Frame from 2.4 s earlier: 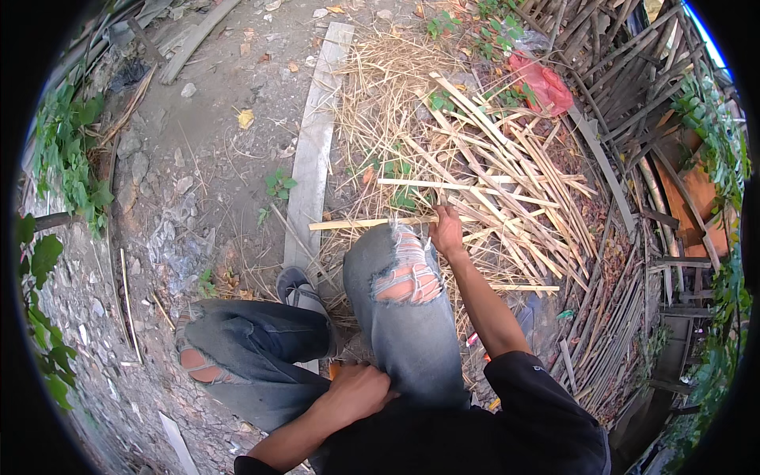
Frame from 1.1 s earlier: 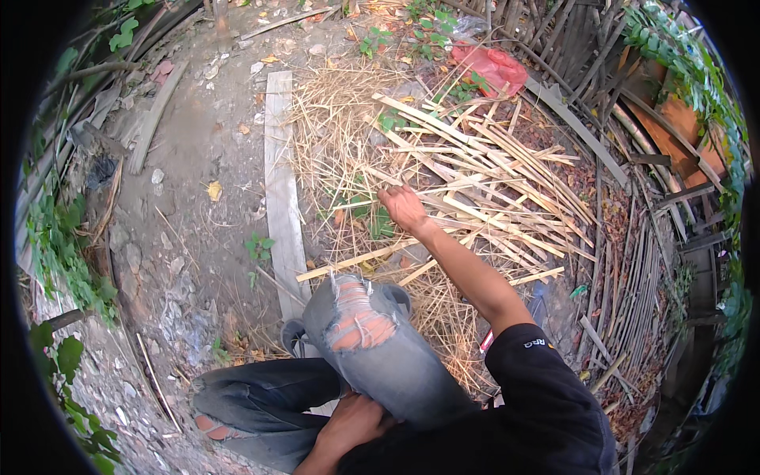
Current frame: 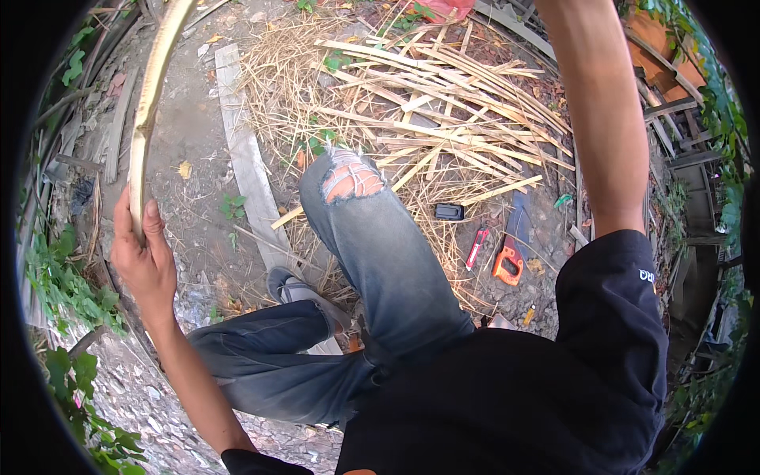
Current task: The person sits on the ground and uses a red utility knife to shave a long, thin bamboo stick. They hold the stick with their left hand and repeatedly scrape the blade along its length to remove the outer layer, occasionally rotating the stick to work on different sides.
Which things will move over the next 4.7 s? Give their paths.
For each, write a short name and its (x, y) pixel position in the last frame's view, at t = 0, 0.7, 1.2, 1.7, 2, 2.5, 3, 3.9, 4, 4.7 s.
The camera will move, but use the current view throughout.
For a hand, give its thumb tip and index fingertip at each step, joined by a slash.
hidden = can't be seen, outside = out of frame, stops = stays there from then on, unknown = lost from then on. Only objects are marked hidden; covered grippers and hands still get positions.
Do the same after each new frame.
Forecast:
long thin bamboo stick: (164, 42) (148, 108) (58, 150) (83, 214) (63, 241) (136, 214) (172, 197) (153, 222) (153, 223) (168, 227)
red utility knife: (476, 247) (476, 247) (466, 214) (475, 228) (520, 168) hidden (130, 104) (124, 178) (125, 179) (163, 178)
left hand: (150, 202)/(136, 184) (121, 262)/(119, 241) (104, 337)/(97, 306) (155, 393)/(153, 362) (188, 382)/(194, 359) (224, 346)/(225, 319) (179, 229)/(185, 203) (183, 254)/(174, 233) (183, 254)/(174, 233) (188, 248)/(194, 226)
right hand: outside (479, 248)/(473, 236) (474, 224)/(475, 210) (471, 245)/(483, 234) (506, 167)/(499, 170) (106, 134)/(136, 88) (166, 120)/(180, 117) (185, 169)/(177, 168) (185, 168)/(179, 169) (210, 186)/(198, 184)

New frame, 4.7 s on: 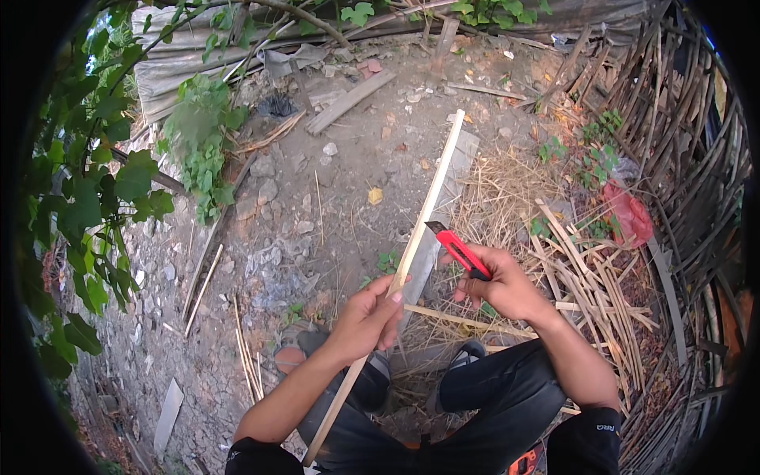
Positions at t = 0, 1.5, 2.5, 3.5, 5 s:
long thin bamboo stick: (404, 267) (413, 307) (395, 273) (389, 276) (389, 287)
red utility knife: (461, 253) (595, 199) (484, 204) (455, 228) (410, 291)
left hand: (398, 292)/(408, 278) (390, 344)/(403, 329) (383, 315)/(394, 296) (380, 312)/(392, 294) (385, 315)/(392, 299)
right hand: (462, 279)/(451, 266) (585, 184)/(587, 209) (487, 223)/(471, 208) (471, 247)/(456, 209) (403, 301)/(431, 295)

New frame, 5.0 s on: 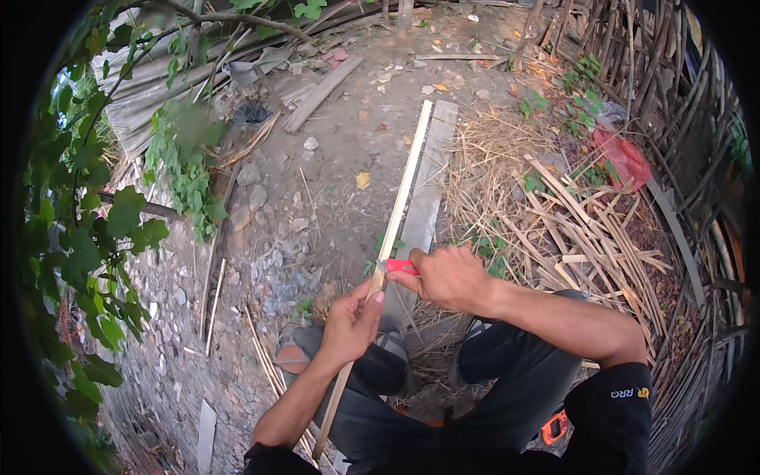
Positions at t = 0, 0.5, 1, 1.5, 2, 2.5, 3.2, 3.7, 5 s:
long thin bamboo stick: (381, 267) (390, 280) (389, 282) (410, 266) (375, 263) (370, 282) (391, 284) (372, 262) (390, 289)
red utility knife: (403, 267) (453, 190) (555, 148) (483, 159) (418, 238) (400, 249) (544, 156) (428, 224) (569, 165)
left hand: (381, 296)/(387, 279) (384, 308)/(393, 292) (373, 330)/(385, 313) (387, 321)/(399, 299) (378, 301)/(377, 271) (370, 303)/(378, 283) (378, 332)/(387, 304) (366, 304)/(374, 280) (376, 328)/(381, 304)
right hand: (396, 278)/(425, 268) (443, 192)/(469, 202) (551, 142)/(557, 165) (451, 174)/(460, 165) (408, 253)/(430, 246) (395, 262)/(423, 263) (541, 145)/(547, 171) (419, 232)/(439, 238) (561, 154)/(566, 176)

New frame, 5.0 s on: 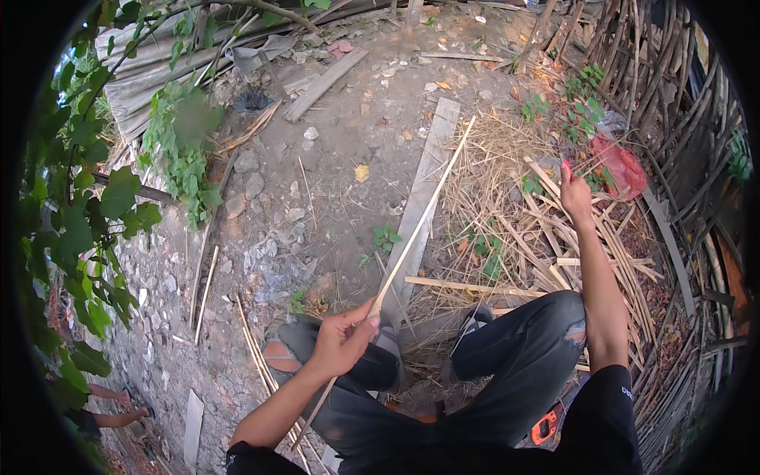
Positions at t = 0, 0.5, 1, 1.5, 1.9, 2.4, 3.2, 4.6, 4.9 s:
long thin bamboo stick: (388, 283) (367, 265) (373, 273) (386, 271) (364, 273) (405, 280) (377, 274) (414, 279) (423, 290)
red utility knife: (566, 170) (394, 273) (412, 222) (518, 149) (381, 283) (551, 154) (428, 196) (542, 132) (503, 151)
left hand: (373, 322)/(378, 298) (368, 296)/(368, 275) (370, 304)/(366, 285) (376, 308)/(385, 290) (358, 293)/(371, 297) (383, 322)/(397, 304) (370, 310)/(380, 290) (381, 327)/(396, 313) (390, 332)/(406, 329)
right hand: (559, 159)/(563, 180) (396, 278)/(419, 274) (409, 230)/(432, 230) (513, 153)/(520, 176) (381, 291)/(405, 280) (545, 147)/(551, 170) (429, 199)/(451, 206) (532, 135)/(525, 157) (479, 154)/(491, 172)

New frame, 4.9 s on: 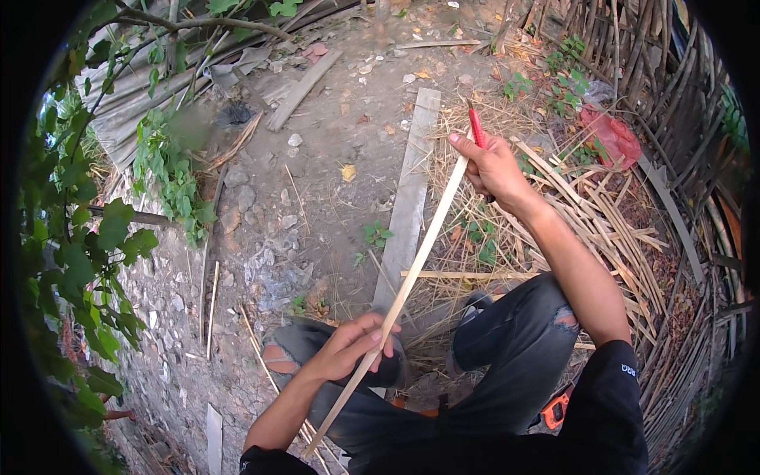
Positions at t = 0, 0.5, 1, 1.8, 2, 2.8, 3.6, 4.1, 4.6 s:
long thin bamboo stick: (407, 285) (380, 290) (355, 282) (363, 296) (367, 290) (394, 266) (354, 278) (369, 274) (349, 276)
red utility knife: (477, 133) (432, 174) (379, 275) (475, 131) (488, 131) (459, 157) (380, 246) (469, 138) (369, 274)
left hand: (379, 329)/(397, 324) (364, 308)/(383, 294) (358, 298)/(360, 283) (364, 314)/(363, 302) (368, 312)/(368, 297) (374, 319)/(375, 291) (351, 308)/(358, 284) (360, 304)/(379, 289) (341, 297)/(366, 293)
right hand: (452, 139)/(467, 156) (408, 209)/(417, 196) (381, 284)/(401, 271) (463, 133)/(474, 158) (475, 137)/(468, 156) (428, 175)/(434, 168) (385, 240)/(411, 240) (469, 144)/(483, 171) (370, 277)/(397, 264)

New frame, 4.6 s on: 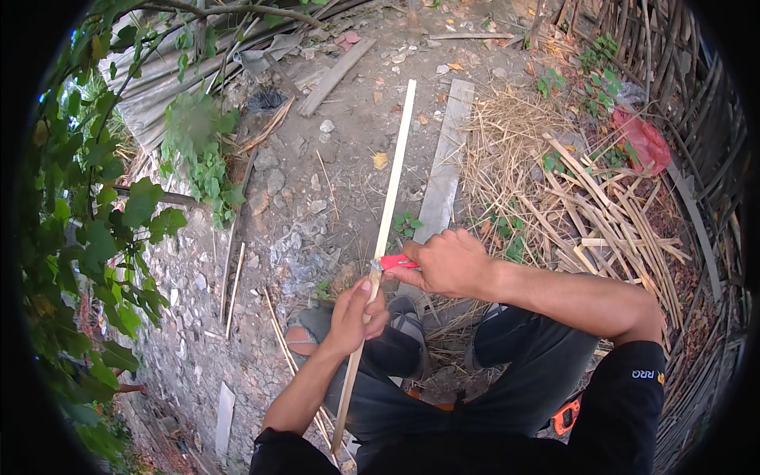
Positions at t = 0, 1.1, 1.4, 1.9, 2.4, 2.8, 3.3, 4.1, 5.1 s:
long thin bamboo stick: (378, 264) (395, 270) (422, 274) (417, 262) (386, 276) (393, 282) (402, 280) (380, 249) (415, 276)
red utility knife: (398, 262) (443, 184) (573, 123) (463, 166) (414, 250) (439, 182) (452, 179) (405, 247) (502, 137)
left hand: (369, 284)/(394, 281) (383, 297)/(407, 297) (389, 316)/(413, 317) (393, 300)/(417, 305) (385, 284)/(399, 275) (394, 294)/(403, 294) (391, 290)/(415, 298) (379, 275)/(383, 249) (400, 318)/(404, 288)
right hand: (399, 265)/(426, 254) (441, 186)/(469, 194) (568, 115)/(575, 141) (436, 185)/(448, 182) (407, 265)/(438, 254) (435, 185)/(460, 193) (426, 200)/(434, 211) (400, 259)/(426, 254) (492, 135)/(511, 155)

